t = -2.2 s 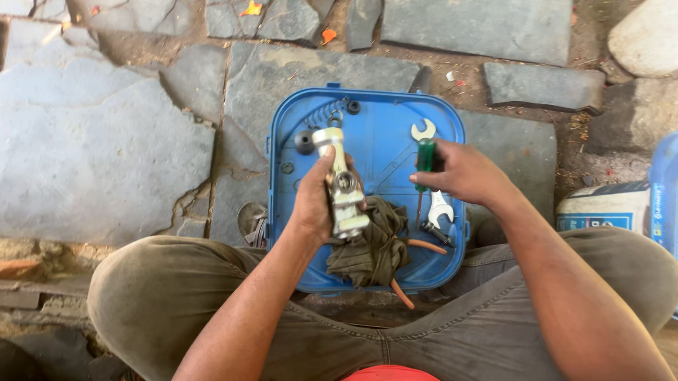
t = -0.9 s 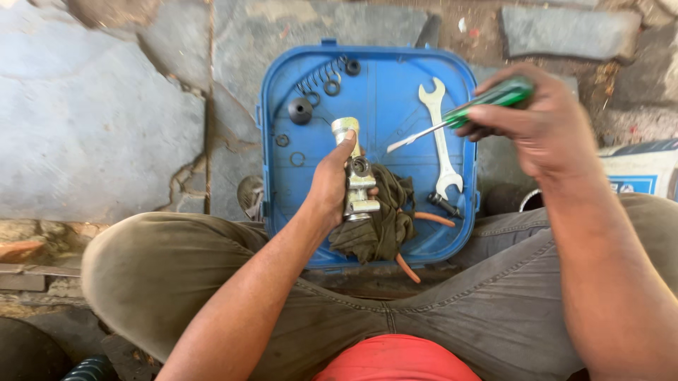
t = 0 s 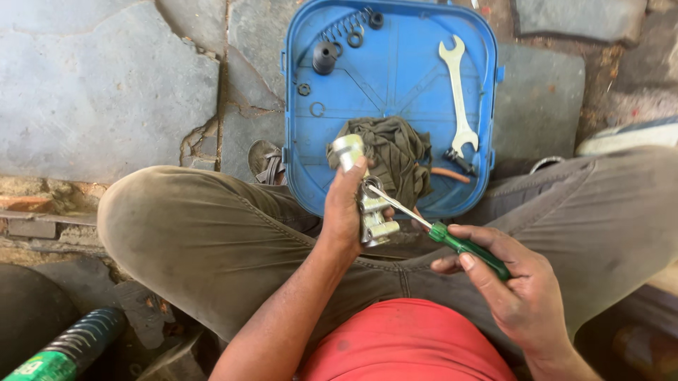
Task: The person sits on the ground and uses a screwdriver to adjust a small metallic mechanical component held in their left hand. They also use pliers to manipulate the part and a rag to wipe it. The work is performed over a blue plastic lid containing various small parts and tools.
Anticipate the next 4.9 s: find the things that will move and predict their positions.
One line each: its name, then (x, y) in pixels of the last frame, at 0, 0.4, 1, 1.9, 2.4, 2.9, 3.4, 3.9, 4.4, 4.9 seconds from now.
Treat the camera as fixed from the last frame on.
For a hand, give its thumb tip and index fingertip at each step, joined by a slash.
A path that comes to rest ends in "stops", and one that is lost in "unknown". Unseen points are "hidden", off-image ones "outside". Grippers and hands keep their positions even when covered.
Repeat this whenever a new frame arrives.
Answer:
silver metal cylinder component: (367, 190) (363, 189) (358, 187) (355, 190) (354, 188) (356, 186) (351, 185) (354, 186) (351, 183) (351, 182)
green-handled screwdriver: (440, 233) (430, 227) (432, 207) (429, 205) (427, 211) (426, 215) (423, 204) (422, 212) (417, 219) (418, 212)
left hand: (358, 162)/(369, 164) (355, 159)/(364, 161) (350, 158)/(364, 166) (350, 163)/(363, 170) (349, 161)/(363, 167) (349, 162)/(362, 166) (344, 161)/(357, 168) (348, 162)/(360, 168) (346, 158)/(356, 165) (342, 155)/(352, 162)
right hand: (467, 257)/(455, 233) (448, 257)/(441, 224) (455, 229)/(442, 203) (450, 224)/(438, 199) (445, 238)/(435, 210) (437, 245)/(435, 217) (438, 228)/(429, 200) (436, 230)/(429, 208) (422, 250)/(428, 215) (420, 240)/(425, 210)

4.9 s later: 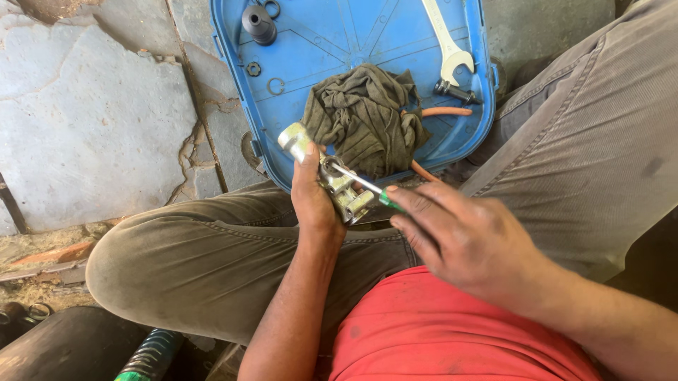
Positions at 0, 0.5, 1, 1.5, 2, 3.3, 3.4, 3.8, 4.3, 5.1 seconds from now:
silver metal cylinder component: (326, 173) (326, 171) (331, 170) (331, 172) (329, 171) (346, 210) (344, 209) (344, 209) (347, 209) (343, 189)
green-handled screwdriver: (388, 197) (389, 192) (392, 195) (393, 195) (395, 189) (410, 242) (406, 241) (397, 249) (410, 248) (400, 232)
left hand: (307, 148)/(323, 151) (303, 145)/(322, 145) (312, 143)/(327, 142) (309, 146)/(329, 141) (305, 149)/(327, 141) (316, 188)/(345, 181) (316, 186)/(345, 181) (316, 189)/(345, 183) (315, 188)/(344, 183) (321, 166)/(344, 161)
right hand: (399, 226)/(395, 193) (401, 224)/(387, 191) (407, 231)/(386, 203) (410, 232)/(384, 202) (413, 224)/(387, 199) (433, 266)/(400, 254) (428, 263)/(396, 252) (417, 271)/(387, 258) (415, 262)/(404, 230) (413, 228)/(391, 224)

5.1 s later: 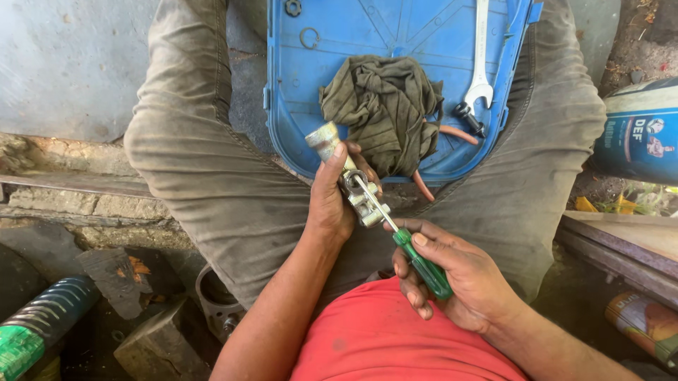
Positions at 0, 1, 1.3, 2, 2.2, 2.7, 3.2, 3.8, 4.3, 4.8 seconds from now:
silver metal cylinder component: (350, 178) (346, 179) (349, 180) (361, 163) (367, 161) (369, 158) (367, 156) stops
green-handled screwdriver: (402, 237) (522, 66) (505, 61) (442, 235) (429, 236) (419, 214) (412, 206) (411, 202) stops
blue plastic lid: (395, 51) (397, 50) (379, 53) (386, 59) stops
left hand: (337, 147)/(357, 149) (338, 150)/(336, 134) (343, 151)/(341, 141) (353, 129)/(371, 138) (361, 130)/(371, 138) (369, 127)/(372, 128) (366, 122)/(370, 128) stops
right hand: (420, 237)/(391, 227) (511, 75)/(525, 62) (493, 69)/(511, 52) (450, 240)/(427, 219) (444, 233)/(414, 225) (435, 210)/(404, 204) (420, 212)/(404, 192) (420, 204)/(399, 186) (432, 199)/(402, 191) (421, 201)/(401, 185)

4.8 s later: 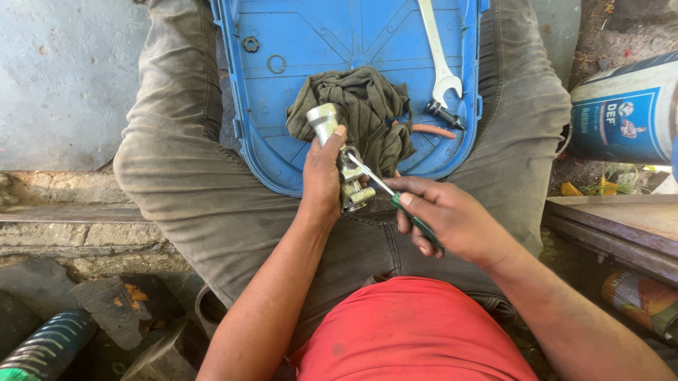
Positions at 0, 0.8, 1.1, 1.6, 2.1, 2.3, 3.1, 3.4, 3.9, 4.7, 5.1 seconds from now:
silver metal cylinder component: (343, 159) (341, 158) (343, 158) (335, 159) (337, 161) (337, 162) (332, 164) (327, 157) (327, 150) (338, 160) (335, 149)
green-handled screwdriver: (396, 199) (395, 202) (394, 199) (435, 191) (402, 203) (396, 208) (374, 213) (368, 195) (376, 190) (402, 175) (374, 204)
left hand: (339, 126)/(345, 130) (340, 130)/(344, 133) (339, 132)/(345, 135) (329, 128)/(348, 141) (336, 134)/(347, 145) (341, 138)/(346, 146) (338, 139)/(341, 148) (322, 127)/(333, 139) (319, 125)/(327, 135) (337, 128)/(347, 141) (313, 122)/(336, 133)
right hand: (404, 199)/(384, 185) (405, 198)/(379, 190) (401, 200)/(381, 186) (431, 205)/(432, 173) (416, 227)/(403, 200) (408, 237)/(395, 208) (381, 254)/(369, 206) (378, 234)/(368, 187) (380, 208)/(372, 175) (396, 188)/(382, 164) (367, 211)/(357, 183)

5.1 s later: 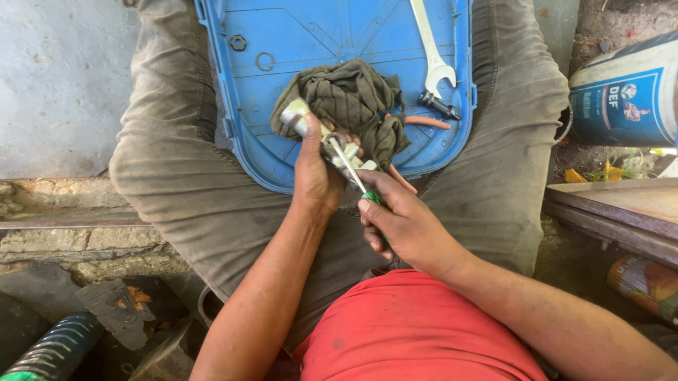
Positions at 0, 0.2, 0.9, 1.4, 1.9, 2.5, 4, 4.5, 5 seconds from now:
silver metal cylinder component: (329, 144) (335, 143) (348, 153) (348, 149) (348, 150) (345, 150) (361, 163) (366, 171) (377, 183)
green-handled screwdriver: (369, 197) (368, 197) (412, 170) (417, 151) (413, 135) (405, 164) (411, 116) (377, 108) (344, 129)
left hand: (306, 118)/(330, 128) (315, 118)/(332, 125) (347, 125)/(355, 135) (341, 121)/(352, 134) (341, 122)/(353, 133) (336, 122)/(349, 133) (361, 135)/(370, 148) (368, 141)/(381, 159) (366, 138)/(402, 160)
right hand: (362, 204)/(351, 177) (364, 198)/(351, 176) (412, 189)/(391, 158) (512, 62)/(477, 72) (487, 93)/(463, 92) (453, 175)/(449, 148) (480, 14)/(436, 54) (384, 3)/(371, 44) (296, 56)/(305, 90)

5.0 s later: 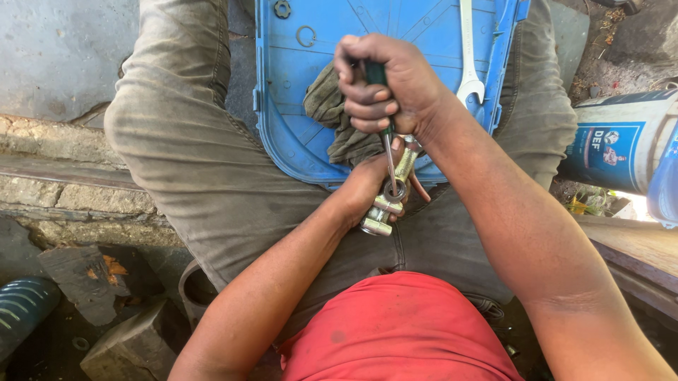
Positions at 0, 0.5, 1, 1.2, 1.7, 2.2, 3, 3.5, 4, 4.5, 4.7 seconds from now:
silver metal cylinder component: (393, 186) (394, 196) (401, 175) (398, 172) (392, 167) (394, 161) (377, 165) (373, 161) (381, 167) stops
green-handled screwdriver: (385, 127) (354, 168) (387, 206) (381, 216) (394, 232) (408, 210) (440, 164) (397, 223) (435, 207) (455, 194) (431, 220)
left hand: (393, 139)/(420, 167) (399, 149)/(414, 176) (398, 135)/(417, 165) (393, 127)/(413, 169) (382, 120)/(406, 156) (383, 130)/(411, 137) (356, 122)/(388, 151) (349, 119)/(383, 144) (367, 127)/(390, 149) (377, 130)/(396, 150) (380, 129)/(402, 145)
right hand: (351, 41)/(354, 79) (276, 159)/(305, 173) (323, 323)/(325, 311) (348, 309)/(344, 297) (375, 307)/(351, 296) (394, 211)/(376, 209) (496, 135)/(486, 136) (392, 275)/(376, 262) (437, 233)/(422, 227) (472, 202)/(456, 198) (440, 244)/(421, 244)

